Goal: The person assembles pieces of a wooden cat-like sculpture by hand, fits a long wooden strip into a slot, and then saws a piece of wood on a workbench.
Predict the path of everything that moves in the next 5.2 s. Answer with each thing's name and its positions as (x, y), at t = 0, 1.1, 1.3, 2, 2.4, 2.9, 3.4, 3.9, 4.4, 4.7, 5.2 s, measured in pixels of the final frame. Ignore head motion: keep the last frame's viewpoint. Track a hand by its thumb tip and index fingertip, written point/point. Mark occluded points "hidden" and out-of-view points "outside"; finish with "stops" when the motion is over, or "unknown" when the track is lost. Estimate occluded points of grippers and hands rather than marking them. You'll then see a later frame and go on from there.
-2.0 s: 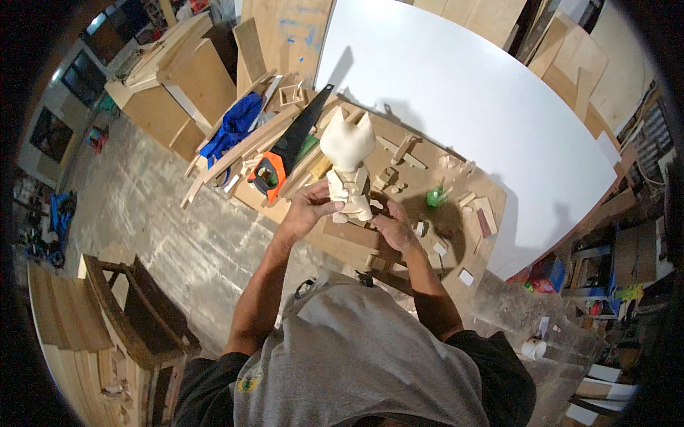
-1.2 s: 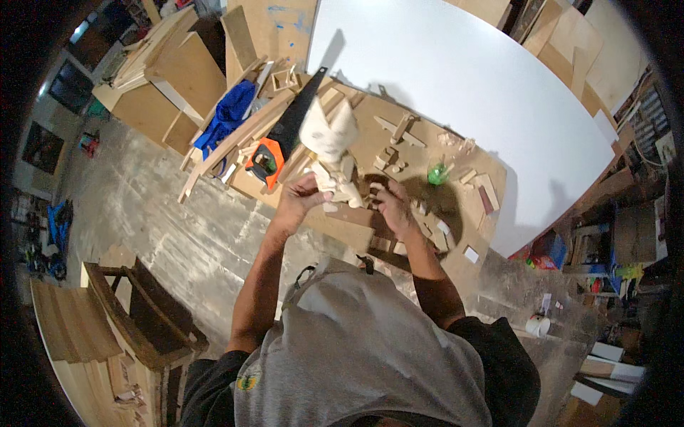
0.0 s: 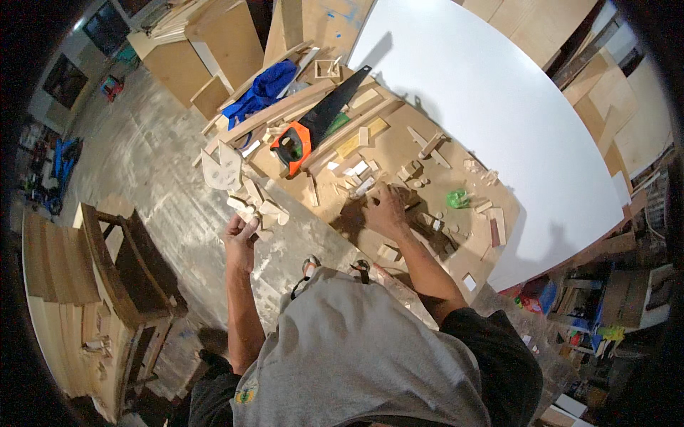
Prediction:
wooden cat sculpture: (237, 187) (286, 149) (312, 145) (353, 149) (354, 155) (352, 167) (377, 153) (406, 143) (404, 148) (404, 150) (384, 120)
small flat wooden board: (374, 196) (329, 197) (342, 201) (356, 210) (357, 209) (357, 209) (386, 192) hidden hidden hidden hidden
left hand: (256, 220)/(253, 206) (295, 188)/(291, 168) (315, 186)/(313, 164) (343, 188)/(344, 163) (342, 192)/(346, 168) (343, 194)/(343, 179) (373, 171)/(367, 160) (384, 158)/(393, 142) (384, 154)/(390, 144) (379, 154)/(387, 142) (380, 151)/(386, 137)
right hand: (373, 199)/(380, 185) (336, 185)/(328, 174) (362, 182)/(345, 174) (382, 188)/(362, 183) (380, 188)/(362, 181) (378, 187)/(364, 182) (397, 164)/(389, 161) (417, 157)/(418, 155) (411, 156)/(416, 145) (423, 165)/(426, 155) (409, 154)/(413, 145)

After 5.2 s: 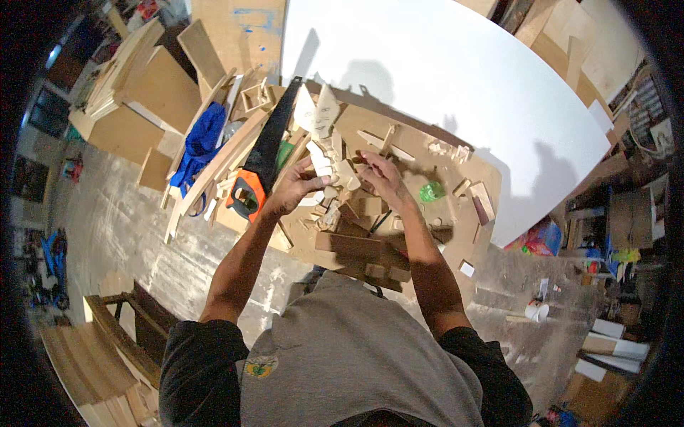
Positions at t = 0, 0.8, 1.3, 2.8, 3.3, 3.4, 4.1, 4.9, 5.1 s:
wooden cat sculpture: (324, 144) (338, 153) (334, 157) (258, 174) (192, 265) (192, 265) (176, 261) (170, 255) (164, 245)
left hand: (330, 180)/(332, 161) (337, 191)/(338, 181) (333, 194)/(333, 183) (265, 200)/(265, 191) (210, 277)/(208, 274) (211, 279)/(209, 275) (193, 279)/(190, 270) (188, 271)/(186, 265) (182, 257)/(180, 251)
right hand: (361, 170)/(364, 155) (356, 188)/(358, 171) (351, 190)/(348, 176) (314, 188)/(309, 166) (324, 241)/(334, 242) (322, 239)/(330, 240) (312, 188)/(316, 177) (314, 121)/(332, 107) (321, 103)/(342, 95)

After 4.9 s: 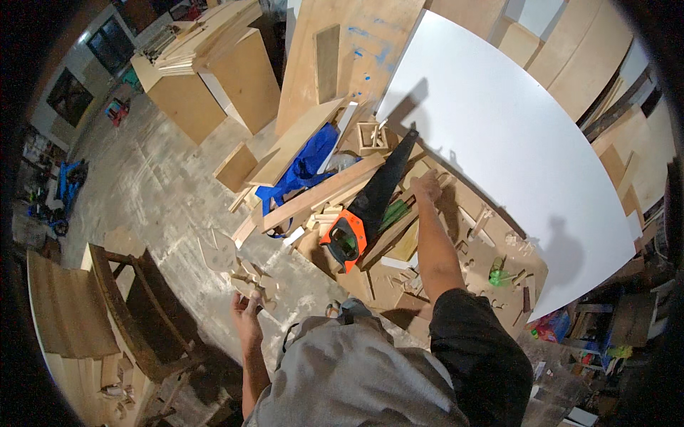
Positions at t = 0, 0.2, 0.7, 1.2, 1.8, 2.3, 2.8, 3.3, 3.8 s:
wooden cat sculpture: (235, 269) (236, 259) (263, 217) (263, 176) (334, 213) (371, 266) (350, 273) (344, 276) (353, 274)
long wooden strip: (398, 221) (409, 210) (470, 176) (354, 246) (321, 285) (354, 305) (341, 298) (335, 299) (341, 296)
left hand: (254, 293)/(251, 284) (256, 279)/(252, 271) (279, 246)/(277, 234) (296, 208)/(296, 192) (348, 250)/(344, 237) (368, 291)/(369, 276) (349, 291)/(347, 281) (341, 295)/(336, 288) (346, 292)/(344, 283)
right hand: (416, 178)/(435, 170) (432, 165)/(449, 163) (515, 153)/(515, 146) (371, 215)/(385, 188) (356, 267)/(369, 255) (355, 300)/(369, 288) (330, 294)/(338, 284) (325, 296)/(329, 287) (331, 293)/(335, 284)

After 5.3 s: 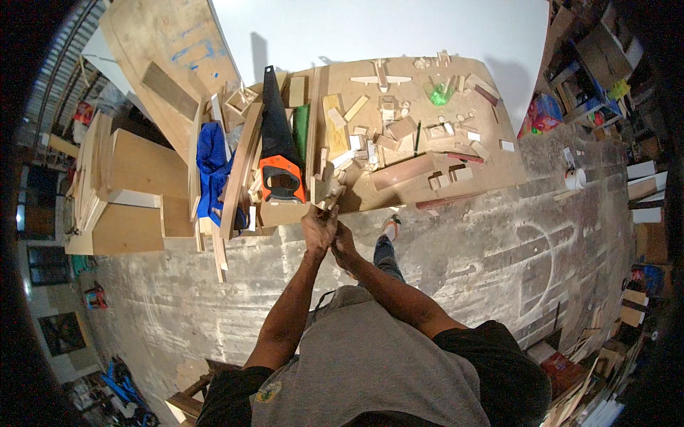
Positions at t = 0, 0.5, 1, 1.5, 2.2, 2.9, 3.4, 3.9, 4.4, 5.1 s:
long wooden strip: (332, 221) (334, 221) (333, 216) (331, 217) (314, 253) stops
right hand: (324, 228)/(322, 224) (327, 237)/(325, 230) (374, 213)/(373, 199) (353, 188)/(339, 177) (352, 192)/(334, 178) (350, 193)/(333, 181) (347, 195)/(335, 184) (349, 193)/(334, 185) (355, 178)/(338, 165) (343, 194)/(331, 181)

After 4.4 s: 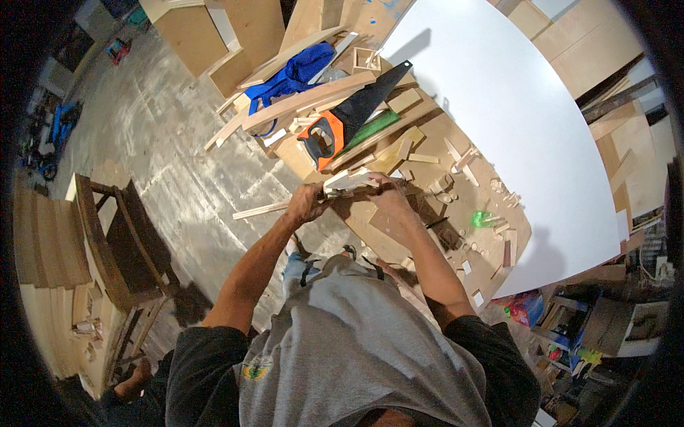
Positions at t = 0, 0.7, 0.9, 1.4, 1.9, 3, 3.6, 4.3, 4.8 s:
wooden cat sculpture: (348, 183) (348, 185) (352, 181) (386, 124) (435, 127) (421, 148) stops
long wooden strip: (287, 205) (283, 206) (286, 207) (285, 216) (261, 232) (259, 179) (235, 176) (429, 325) (453, 307)
hand saw with orange handle: (351, 114) (351, 114) (351, 114) (351, 114) (351, 114) (349, 107) (370, 92) (501, 411) (459, 387)
left hand: (328, 203)/(326, 193) (321, 203)/(323, 192) (317, 201)/(319, 196) (293, 218)/(292, 211) (266, 238)/(263, 237) (255, 188)/(257, 198) (238, 165)/(238, 177) (427, 328)/(432, 320) (460, 318)/(468, 309)
right hand: (367, 197)/(368, 176) (348, 197)/(351, 180) (354, 195)/(359, 182) (391, 135)/(399, 133) (439, 137)/(448, 138) (312, 145)/(325, 130) (349, 131)/(368, 109) outside (423, 405)/(427, 398)

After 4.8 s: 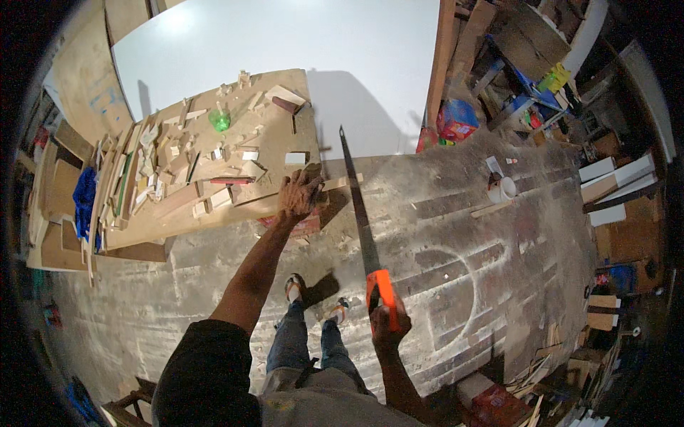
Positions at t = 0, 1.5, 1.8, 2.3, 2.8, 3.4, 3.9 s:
hand saw with orange handle: (369, 246) (341, 230) (342, 241) (337, 230) (336, 220) (337, 226) (327, 186)
right hand: (381, 305)/(389, 293) (343, 292)/(350, 283) (349, 292)/(356, 280) (344, 273)/(352, 259) (342, 260)/(349, 238) (340, 251)/(348, 231) (335, 216)/(341, 200)

